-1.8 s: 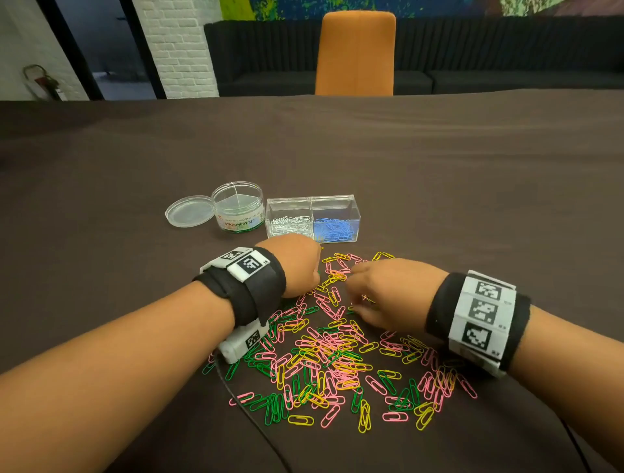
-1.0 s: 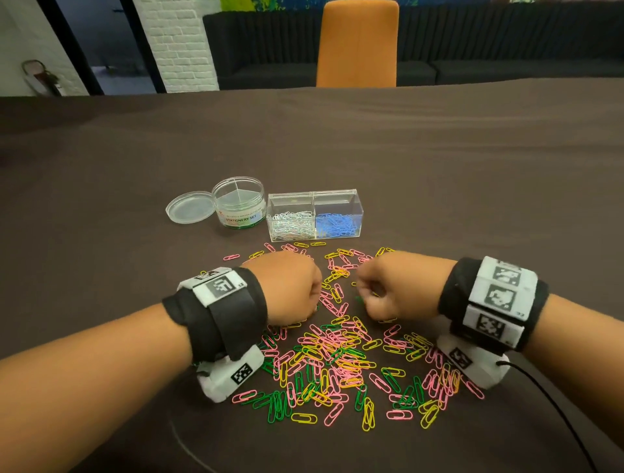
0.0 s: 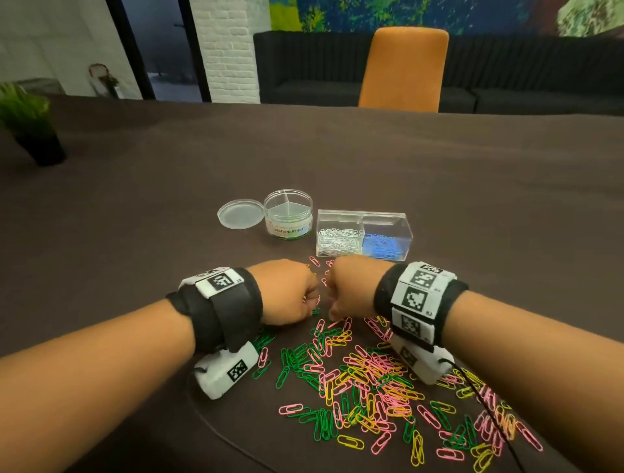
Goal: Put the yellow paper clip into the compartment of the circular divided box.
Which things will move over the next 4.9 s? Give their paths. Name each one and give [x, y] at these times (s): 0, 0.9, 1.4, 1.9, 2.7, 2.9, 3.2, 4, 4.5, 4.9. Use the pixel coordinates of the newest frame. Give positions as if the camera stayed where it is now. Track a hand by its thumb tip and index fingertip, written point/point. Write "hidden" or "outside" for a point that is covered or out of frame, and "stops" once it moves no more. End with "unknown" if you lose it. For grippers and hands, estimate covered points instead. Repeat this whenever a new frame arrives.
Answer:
round clear divided box: [289, 214] [289, 214] [289, 214] [299, 211] [284, 210] [279, 209] [274, 182] [332, 167] [423, 233] [407, 236]
rectangular clear box of white and blue clips: [364, 236] [364, 236] [364, 236] [364, 236] [364, 236] [360, 235] [356, 225] [318, 229] [312, 213] [321, 229]
left hand: [315, 304]/[310, 305] [285, 205]/[296, 198] [255, 187]/[273, 192] [288, 201]/[304, 203] [268, 218]/[277, 214] [265, 219]/[270, 219] [263, 196]/[263, 196] [320, 180]/[319, 182] [407, 237]/[415, 232] [315, 237]/[313, 232]
right hand: [327, 313]/[337, 303] [325, 257]/[331, 257] [290, 197]/[277, 200] [317, 176]/[307, 175] [324, 208]/[323, 206] [378, 244]/[363, 230] [384, 217]/[371, 226] [362, 221]/[354, 221] [468, 264]/[461, 244] [419, 252]/[425, 243]

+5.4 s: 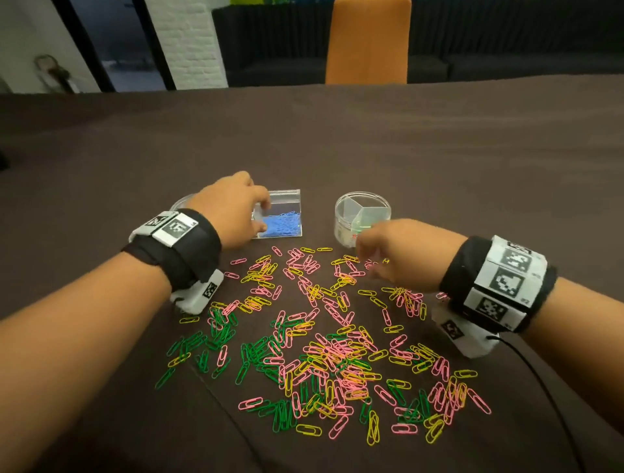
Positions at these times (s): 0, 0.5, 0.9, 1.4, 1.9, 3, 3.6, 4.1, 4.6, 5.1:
rectangular clear box of white and blue clips: [266, 215] [248, 214] stops
bunch of green paper clips: hidden hidden hidden hidden hidden hidden [215, 278] [356, 193] hidden hidden
left hand: [267, 227]/[268, 215] [274, 312]/[263, 315] [281, 312]/[273, 316] [217, 283]/[225, 285] [223, 322]/[200, 314] [192, 328]/[165, 329] [220, 288]/[209, 290] [357, 197]/[351, 199] [373, 203]/[376, 208] [358, 196]/[376, 200]
right hand: [367, 270]/[360, 261] [313, 304]/[301, 312] [300, 307]/[299, 307] [298, 295]/[294, 293] [282, 338]/[276, 334] [258, 355]/[250, 341] [315, 256]/[316, 250] [371, 204]/[362, 202] [400, 188]/[384, 188] [423, 246]/[402, 243]

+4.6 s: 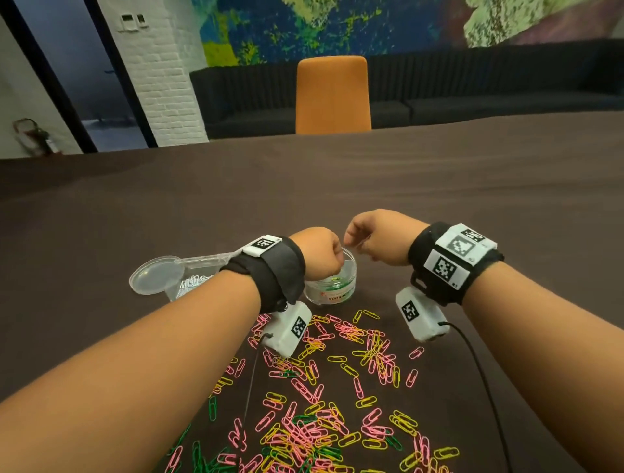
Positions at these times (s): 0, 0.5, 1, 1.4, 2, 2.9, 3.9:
yellow paper clip: hidden hidden hidden hidden [130, 408] [138, 394] [120, 355]
left hand: [336, 261]/[340, 264] [319, 256]/[339, 258] [136, 384]/[138, 383] [147, 400]/[142, 392] [127, 374]/[148, 377] [128, 386]/[130, 383] [119, 366]/[135, 370]
right hand: [362, 244]/[346, 244] [390, 304]/[369, 300] [265, 377]/[245, 380] [183, 391]/[174, 402] [196, 370]/[186, 368] [189, 369]/[176, 376] [177, 332]/[185, 342]

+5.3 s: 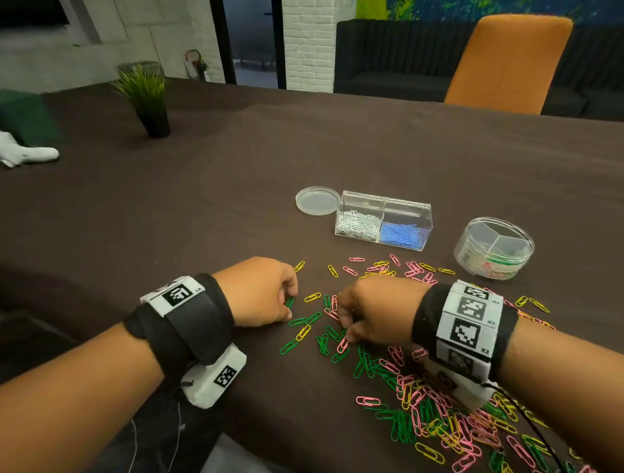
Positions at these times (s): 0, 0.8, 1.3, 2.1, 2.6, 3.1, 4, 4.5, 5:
bunch of green paper clips: hidden hidden hidden hidden [328, 275] [406, 261] [522, 239] [525, 256] [525, 256]
left hand: [294, 311]/[294, 294] [283, 304]/[281, 301] [271, 309]/[275, 302] [265, 315]/[259, 315] [286, 335]/[279, 338] [281, 326]/[276, 328] [466, 260]/[460, 268] [525, 239]/[521, 229] [510, 219]/[537, 228]
right hand: [348, 330]/[348, 330] [317, 311]/[324, 308] [339, 270]/[331, 276] [323, 307]/[338, 303] [316, 258]/[311, 270] [305, 309]/[309, 307] [521, 249]/[508, 243] [543, 236]/[522, 214] [566, 250]/[544, 235]

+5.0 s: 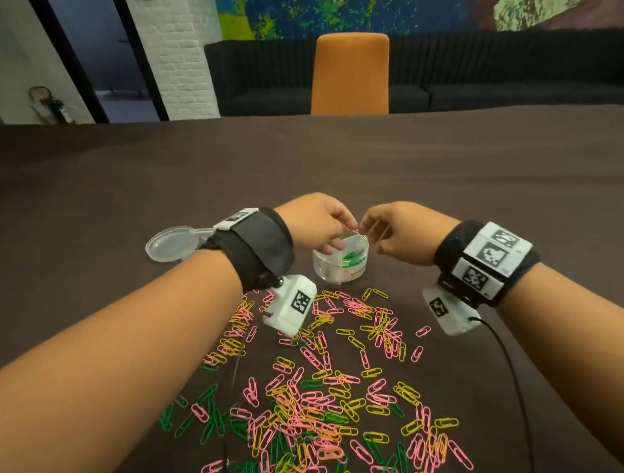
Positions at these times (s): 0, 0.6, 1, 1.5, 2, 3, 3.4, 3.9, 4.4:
bunch of green paper clips: hidden hidden hidden hidden hidden hidden [173, 397] [239, 296] hidden
left hand: [328, 229]/[352, 231] [149, 411]/[139, 404] [146, 404]/[146, 394] [169, 412]/[155, 409] [170, 393]/[178, 380] [189, 427]/[170, 408] [181, 400]/[157, 408] [243, 299]/[228, 313] [343, 236]/[330, 241]
right hand: [378, 245]/[360, 236] [320, 333]/[307, 342] [287, 345]/[287, 345] [259, 314]/[247, 323] [207, 358]/[213, 356] [206, 430]/[199, 391] [218, 392]/[226, 395] [348, 245]/[345, 245] [362, 227]/[346, 229]

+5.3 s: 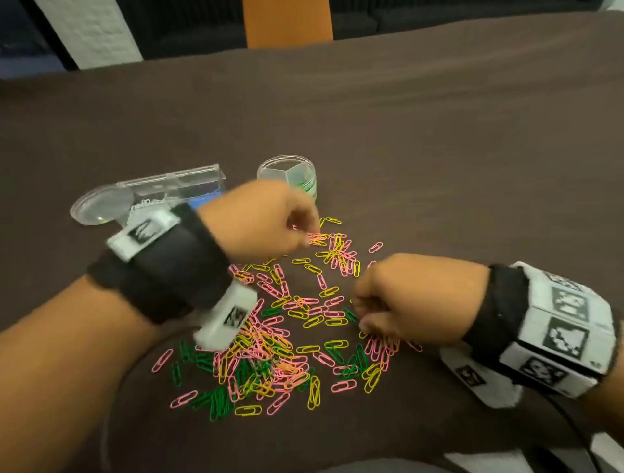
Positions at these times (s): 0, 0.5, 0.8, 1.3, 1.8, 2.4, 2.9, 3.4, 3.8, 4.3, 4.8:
bunch of green paper clips: hidden hidden hidden hidden [203, 416] [203, 416] [203, 416] [198, 421] [161, 361] [107, 372] hidden
left hand: [308, 237]/[316, 234] [158, 397]/[152, 388] [184, 408]/[175, 393] [189, 393]/[190, 387] [169, 385]/[179, 408] [190, 375]/[175, 375] [195, 365]/[206, 379] [212, 411]/[217, 394] [168, 362]/[168, 359] [161, 354]/[163, 338] [219, 387]/[221, 374]
right hand: [356, 323]/[365, 317] [353, 303]/[352, 304] [365, 291]/[360, 301] [318, 351]/[333, 345] [388, 321]/[378, 308] [344, 349]/[354, 343] [347, 358]/[370, 342] [362, 362]/[359, 340] [373, 319]/[383, 314] [370, 355]/[376, 352] [343, 184]/[326, 177]

